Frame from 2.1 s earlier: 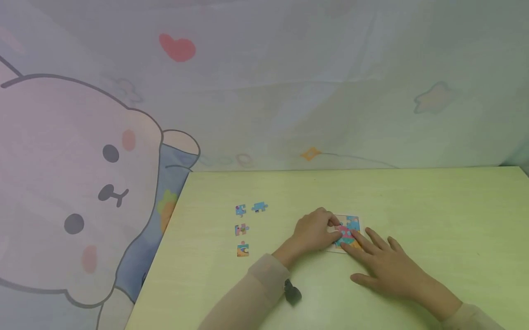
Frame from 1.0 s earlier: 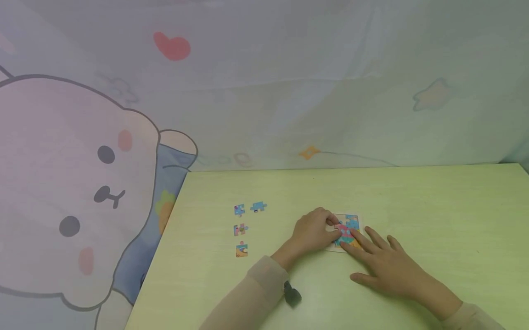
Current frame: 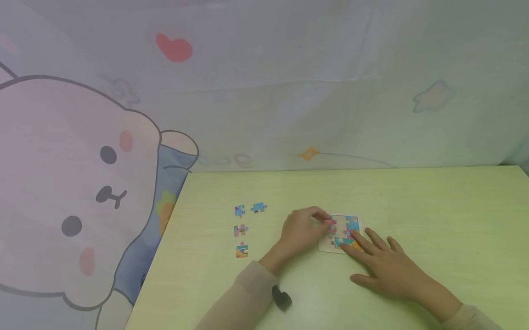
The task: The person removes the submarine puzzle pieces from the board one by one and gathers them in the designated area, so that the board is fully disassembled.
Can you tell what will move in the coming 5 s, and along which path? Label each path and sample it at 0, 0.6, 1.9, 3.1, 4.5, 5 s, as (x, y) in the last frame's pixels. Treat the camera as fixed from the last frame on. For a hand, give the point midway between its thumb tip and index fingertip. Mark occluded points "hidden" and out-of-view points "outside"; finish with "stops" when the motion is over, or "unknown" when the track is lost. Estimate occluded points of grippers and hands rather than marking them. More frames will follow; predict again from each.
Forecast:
pink puzzle piece: (332, 226) (284, 225) hidden (260, 225) stops
left hand: (325, 218) (282, 217) (277, 218) (332, 239) (334, 235) (321, 234)
right hand: (339, 254) (339, 254) (339, 254) (347, 253) (350, 254) unknown

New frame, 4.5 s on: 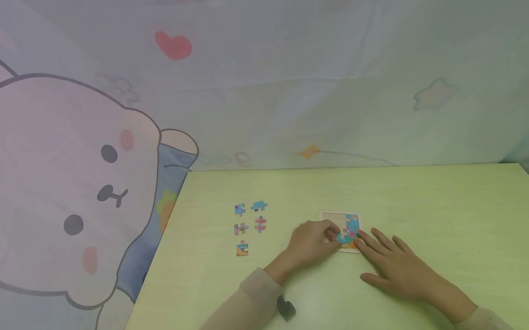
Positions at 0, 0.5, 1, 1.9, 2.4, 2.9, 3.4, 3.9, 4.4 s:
teal and orange edge puzzle piece: (342, 239) (330, 240) (290, 242) (262, 246) stops
left hand: (333, 233) (320, 232) (283, 235) (253, 238) (279, 231) (319, 225) (338, 219) (341, 221) (344, 218)

